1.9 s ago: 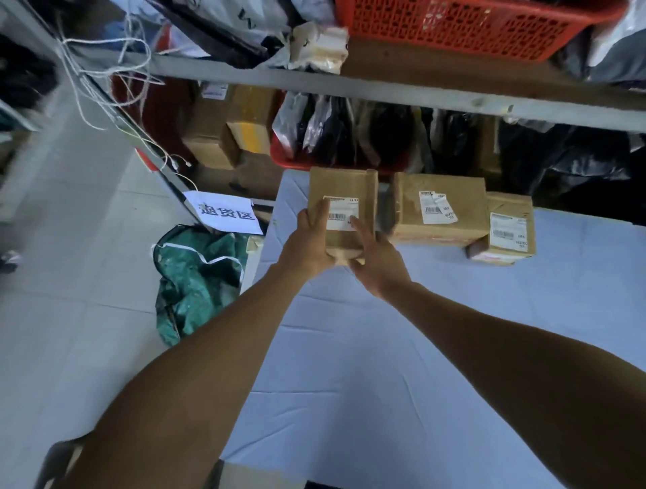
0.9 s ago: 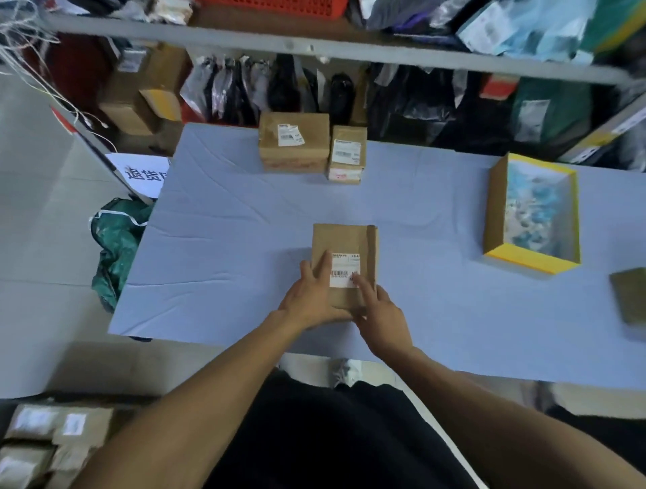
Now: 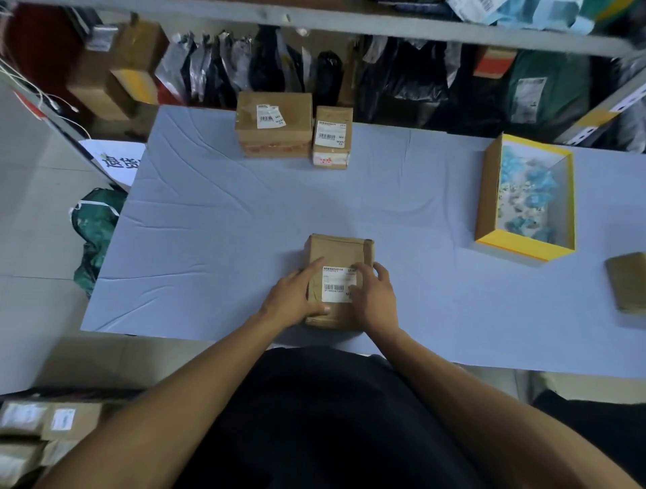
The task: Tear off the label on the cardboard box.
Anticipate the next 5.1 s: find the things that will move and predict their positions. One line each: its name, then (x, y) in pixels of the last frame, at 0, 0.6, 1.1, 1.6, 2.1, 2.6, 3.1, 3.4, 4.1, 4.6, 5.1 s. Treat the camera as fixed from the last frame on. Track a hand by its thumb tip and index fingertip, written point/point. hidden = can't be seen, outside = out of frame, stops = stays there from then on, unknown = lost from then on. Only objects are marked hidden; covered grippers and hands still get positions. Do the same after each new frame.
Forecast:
right hand: (357, 287)/(354, 266) (358, 288)/(353, 270) (358, 278)/(356, 273) (364, 271)/(365, 253) (365, 276)/(367, 260) (363, 268)/(366, 250) (350, 274)/(353, 272) (347, 275)/(351, 278) (347, 278)/(356, 283) (353, 278)/(360, 284) (354, 278)/(362, 283)

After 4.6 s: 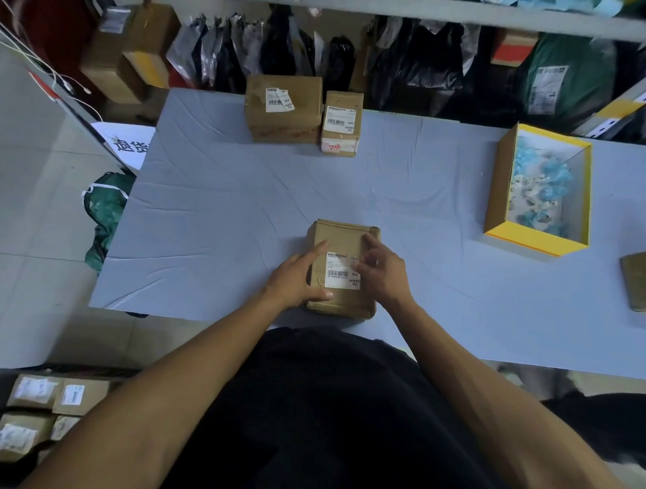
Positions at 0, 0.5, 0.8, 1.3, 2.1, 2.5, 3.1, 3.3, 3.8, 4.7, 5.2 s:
white barcode label: (342, 271) (342, 272) (342, 272) (343, 272) (347, 259) (362, 196) (347, 192) (354, 187) (348, 199) (390, 195) (365, 236)
left hand: (332, 296)/(327, 239) (332, 296)/(327, 238) (332, 296)/(326, 238) (332, 295)/(327, 237) (332, 295)/(327, 237) (333, 295)/(328, 237) (334, 282)/(320, 217) (337, 250)/(317, 219) (338, 283)/(333, 220) (350, 282)/(327, 216) (330, 319)/(325, 243)
right hand: (356, 264)/(364, 270) (357, 265)/(365, 270) (357, 264)/(366, 271) (357, 264)/(366, 271) (360, 256)/(365, 263) (364, 231)/(373, 210) (322, 264)/(354, 208) (335, 237)/(357, 196) (335, 267)/(354, 211) (354, 270)/(388, 211) (349, 322)/(366, 250)

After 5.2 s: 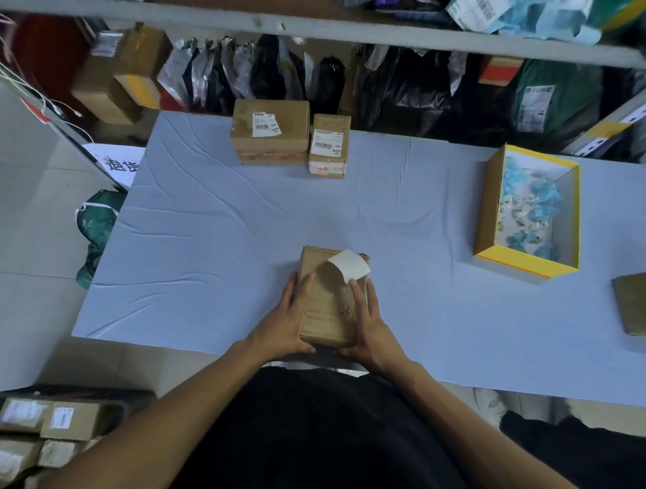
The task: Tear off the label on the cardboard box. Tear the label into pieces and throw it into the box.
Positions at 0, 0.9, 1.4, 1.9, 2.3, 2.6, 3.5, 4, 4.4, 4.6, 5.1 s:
brown cardboard box with a taped edge: (331, 296) (324, 261) stops
white barcode label: (349, 265) (325, 223) (332, 241) (334, 220) (336, 217) (337, 214) (412, 230) (496, 227) (540, 210) (548, 206) hidden
left hand: (316, 349)/(310, 271) (322, 226)/(321, 219) (326, 226)/(325, 225) (328, 218)/(326, 212) (340, 238)/(338, 237) (335, 218)/(333, 215) (405, 228)/(410, 229) (489, 226)/(494, 224) (531, 209)/(538, 208) (540, 208)/(547, 215) (538, 207)/(540, 209)
right hand: (335, 353)/(352, 279) (331, 229)/(335, 234) (329, 227)/(339, 224) (329, 225)/(336, 218) (326, 253)/(336, 209) (331, 225)/(341, 207) (409, 238)/(417, 238) (498, 228)/(494, 218) (548, 207)/(555, 219) (554, 206)/(561, 220) (561, 210)/(564, 218)

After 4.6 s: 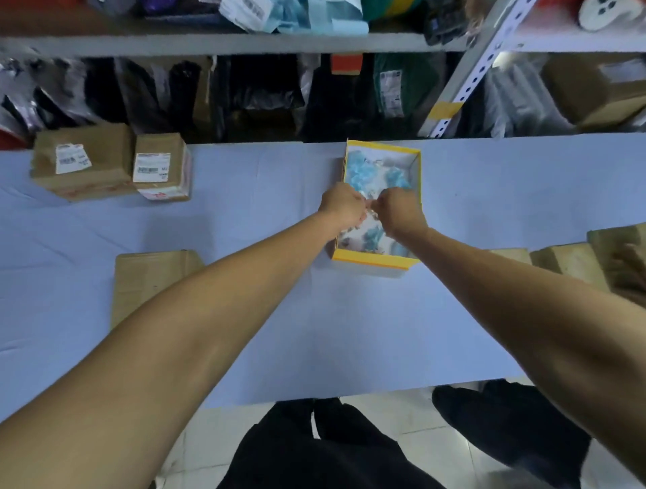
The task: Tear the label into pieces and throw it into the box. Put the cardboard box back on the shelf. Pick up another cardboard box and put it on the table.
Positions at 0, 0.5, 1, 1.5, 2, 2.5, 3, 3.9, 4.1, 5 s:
brown cardboard box with a taped edge: (151, 288) (151, 288) (151, 288) (151, 288) (160, 300) (160, 295) (7, 266) outside outside outside
wide brown cardboard box: (84, 161) (84, 161) (84, 161) (84, 161) (84, 161) (84, 161) (84, 161) (84, 161) (84, 161) (70, 229)
white overlapping barcode label: (72, 158) (72, 158) (72, 158) (72, 158) (72, 158) (72, 158) (72, 158) (72, 158) (72, 158) (56, 239)
left hand: (360, 209)/(366, 215) (365, 205)/(372, 206) (369, 229)/(361, 217) (234, 331)/(205, 279) (125, 381)/(94, 317) (117, 370)/(110, 291) outside outside outside (45, 269)/outside
right hand: (377, 203)/(387, 216) (393, 204)/(398, 211) (385, 215)/(401, 222) (272, 287)/(265, 262) (167, 350)/(167, 300) (143, 365)/(143, 287) (3, 318)/outside outside outside (76, 254)/(77, 206)

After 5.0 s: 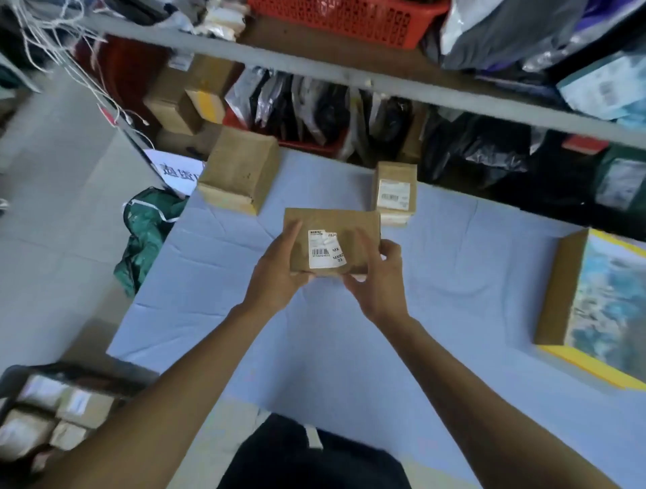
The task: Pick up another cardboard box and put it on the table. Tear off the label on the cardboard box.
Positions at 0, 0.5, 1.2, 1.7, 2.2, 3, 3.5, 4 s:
wide brown cardboard box: (332, 242) (359, 394) (362, 401) (360, 401) (358, 403) (357, 376) (354, 378) (366, 391)
white overlapping barcode label: (325, 249) (352, 408) (353, 416) (351, 417) (351, 419) (357, 393) (365, 392) (381, 396)
left hand: (311, 273)/(297, 219) (332, 439)/(327, 369) (346, 427)/(350, 381) (346, 428)/(351, 383) (346, 429)/(350, 384) (351, 414)/(336, 348) (351, 433)/(343, 348) (354, 441)/(352, 366)
right hand: (342, 271)/(363, 230) (366, 443)/(389, 397) (372, 432)/(368, 410) (369, 426)/(363, 408) (369, 425)/(363, 406) (373, 412)/(380, 375) (377, 446)/(375, 376) (372, 428)/(382, 377)

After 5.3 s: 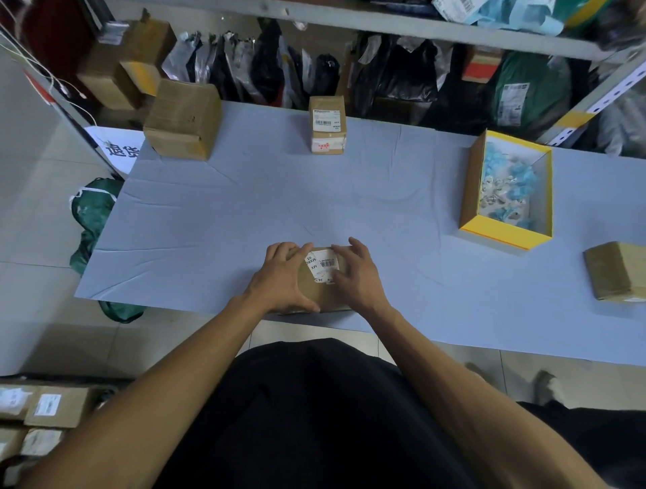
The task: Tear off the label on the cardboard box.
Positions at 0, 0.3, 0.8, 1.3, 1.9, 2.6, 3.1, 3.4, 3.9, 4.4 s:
right hand: (337, 271)/(333, 247) (336, 263)/(335, 248) (340, 253)/(336, 258) (326, 255)/(330, 258) (335, 255)/(340, 258) stops

